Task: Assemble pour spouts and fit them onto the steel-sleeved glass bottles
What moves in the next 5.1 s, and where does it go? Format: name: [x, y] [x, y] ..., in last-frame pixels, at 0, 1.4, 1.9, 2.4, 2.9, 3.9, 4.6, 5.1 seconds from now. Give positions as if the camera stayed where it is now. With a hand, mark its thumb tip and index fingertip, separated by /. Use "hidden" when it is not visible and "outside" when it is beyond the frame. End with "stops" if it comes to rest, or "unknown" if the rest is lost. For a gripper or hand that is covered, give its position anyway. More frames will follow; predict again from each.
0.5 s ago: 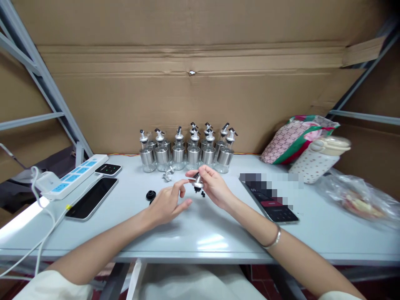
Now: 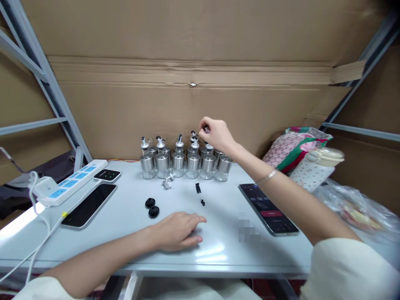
silver pour spout with black lever and collar: [206, 128] [209, 115] [196, 168] [190, 166] [191, 179] [192, 179] [194, 131] [180, 138]
steel-sleeved glass bottle: hidden [195, 149] [188, 202] [191, 202] [192, 202] [191, 202] [185, 159] [180, 154]
left hand: [200, 240]/[205, 225] [192, 203]/[181, 185] [196, 217]/[190, 194] [198, 220]/[191, 196] [199, 220]/[193, 195] [201, 220]/[195, 195] [194, 205]/[190, 190] [195, 208]/[193, 197]
right hand: [203, 131]/[199, 129] [197, 116]/[197, 117] [188, 179]/[189, 174] [184, 152]/[181, 149] [189, 172]/[185, 175] [187, 169]/[183, 168] [188, 138]/[190, 137] [176, 145]/[182, 141]

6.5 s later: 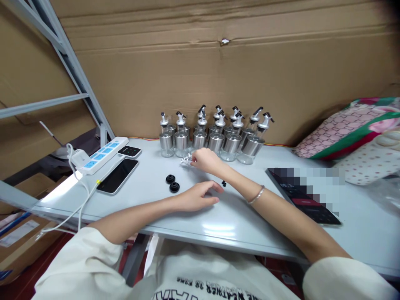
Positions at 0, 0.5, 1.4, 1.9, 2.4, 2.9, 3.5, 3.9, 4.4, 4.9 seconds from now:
silver pour spout body: [188, 163] [210, 166] [206, 176] [207, 177] [210, 174] [214, 176] [216, 177] stops
small black spout tip: [224, 182] [224, 182] [224, 182] [223, 176] [220, 168] [220, 169] [222, 168] [222, 168] [224, 170] hidden
left hand: [218, 200]/[222, 195] [211, 176]/[207, 168] [211, 182]/[213, 175] [213, 182]/[214, 176] [213, 184]/[212, 175] [215, 185]/[214, 175] [216, 188]/[217, 178] stops
right hand: [194, 162]/[195, 163] [209, 172]/[217, 176] [228, 179]/[222, 179] [226, 178]/[222, 178] [219, 170]/[218, 170] [220, 166]/[222, 166] [221, 164]/[223, 169] [223, 170]/[212, 166] [224, 173]/[217, 168] [220, 172]/[218, 173]

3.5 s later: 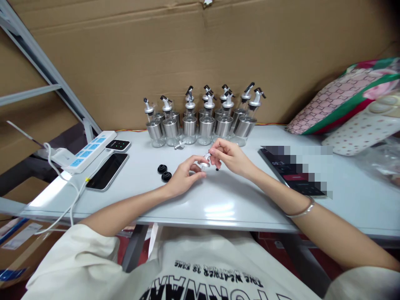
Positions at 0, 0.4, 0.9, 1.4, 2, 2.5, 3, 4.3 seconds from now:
silver pour spout body: [204, 163] [204, 163] [205, 163] [204, 165] [209, 153] [207, 152] [209, 156] [207, 159]
round black spout collar: [162, 168] [162, 168] [162, 168] [162, 168] [163, 168] [196, 158] [203, 159] [202, 162]
left hand: [206, 174]/[207, 164] [205, 173]/[207, 164] [204, 174]/[210, 166] [205, 171]/[208, 166] [168, 165]/[162, 164] [197, 164]/[197, 160] [198, 166]/[204, 160] [198, 168]/[209, 153]
right hand: [209, 149]/[212, 154] [212, 155]/[201, 152] [214, 158]/[206, 154] [209, 157]/[208, 158] [213, 148]/[215, 148] [210, 149]/[209, 150] [210, 150]/[209, 151] [209, 153]/[208, 156]

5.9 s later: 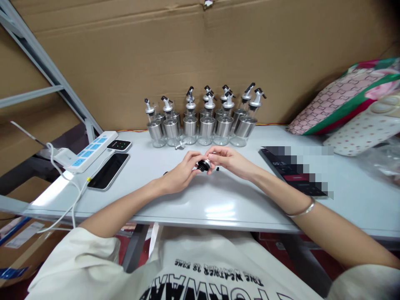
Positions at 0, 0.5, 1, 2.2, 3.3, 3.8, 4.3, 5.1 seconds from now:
silver pour spout body: [207, 163] [207, 164] [204, 156] [201, 161] [200, 165] [199, 166] [198, 168] [199, 170]
left hand: [200, 170]/[210, 159] [199, 170]/[212, 162] [199, 165]/[209, 153] [200, 166]/[202, 156] [197, 169]/[201, 158] [195, 172]/[200, 161] [197, 174]/[198, 163] [196, 175]/[193, 176]
right hand: [207, 156]/[207, 160] [208, 156]/[206, 159] [208, 150]/[204, 151] [202, 165]/[203, 158] [205, 168]/[196, 160] [204, 171]/[195, 163] [204, 172]/[193, 166] [205, 173]/[197, 165]

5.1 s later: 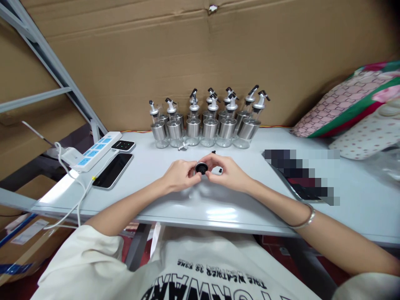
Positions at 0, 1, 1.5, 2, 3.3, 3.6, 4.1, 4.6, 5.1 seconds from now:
round black spout collar: [201, 168] [202, 170] [203, 172] [205, 166] [200, 177] [200, 179] [194, 177] [191, 171] [192, 171]
black spout lever: [214, 152] [214, 152] [214, 152] hidden [216, 156] [224, 157] [225, 159] [205, 157] [205, 164]
left hand: [199, 175]/[196, 177] [199, 178]/[195, 180] [199, 179]/[195, 181] [201, 172]/[198, 173] [199, 176]/[208, 173] [203, 179]/[206, 176] [200, 173]/[202, 174] [198, 169]/[199, 159] [198, 169]/[206, 157]
right hand: [208, 174]/[200, 166] [208, 175]/[202, 170] [209, 177]/[206, 173] [211, 171]/[207, 163] [224, 158]/[217, 158] [229, 159]/[227, 163] [231, 160]/[232, 162] [207, 163]/[215, 167] [204, 173]/[212, 171]

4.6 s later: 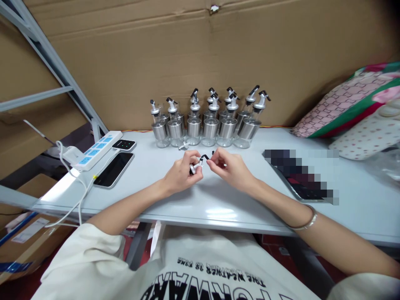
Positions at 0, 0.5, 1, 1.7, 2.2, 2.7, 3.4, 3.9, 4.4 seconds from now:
round black spout collar: [192, 170] [192, 171] [192, 171] [188, 169] [190, 169] [192, 171] [194, 172] [196, 173] [200, 178]
black spout lever: [206, 157] [205, 163] [206, 162] [203, 163] [204, 164] [207, 165] [207, 165] [204, 160] [206, 162]
left hand: [198, 169]/[199, 158] [198, 169]/[206, 157] [199, 170]/[207, 157] [199, 165]/[205, 158] [201, 167]/[206, 159] [203, 169]/[208, 160] [206, 162]/[202, 167] [204, 160]/[201, 164] [204, 166]/[203, 166]
right hand: [207, 163]/[216, 166] [204, 172]/[212, 170] [205, 173]/[212, 169] [202, 170]/[201, 173] [202, 171]/[206, 176] [202, 173]/[210, 177] [208, 173]/[216, 174] [206, 167]/[213, 172] [206, 167]/[213, 172]

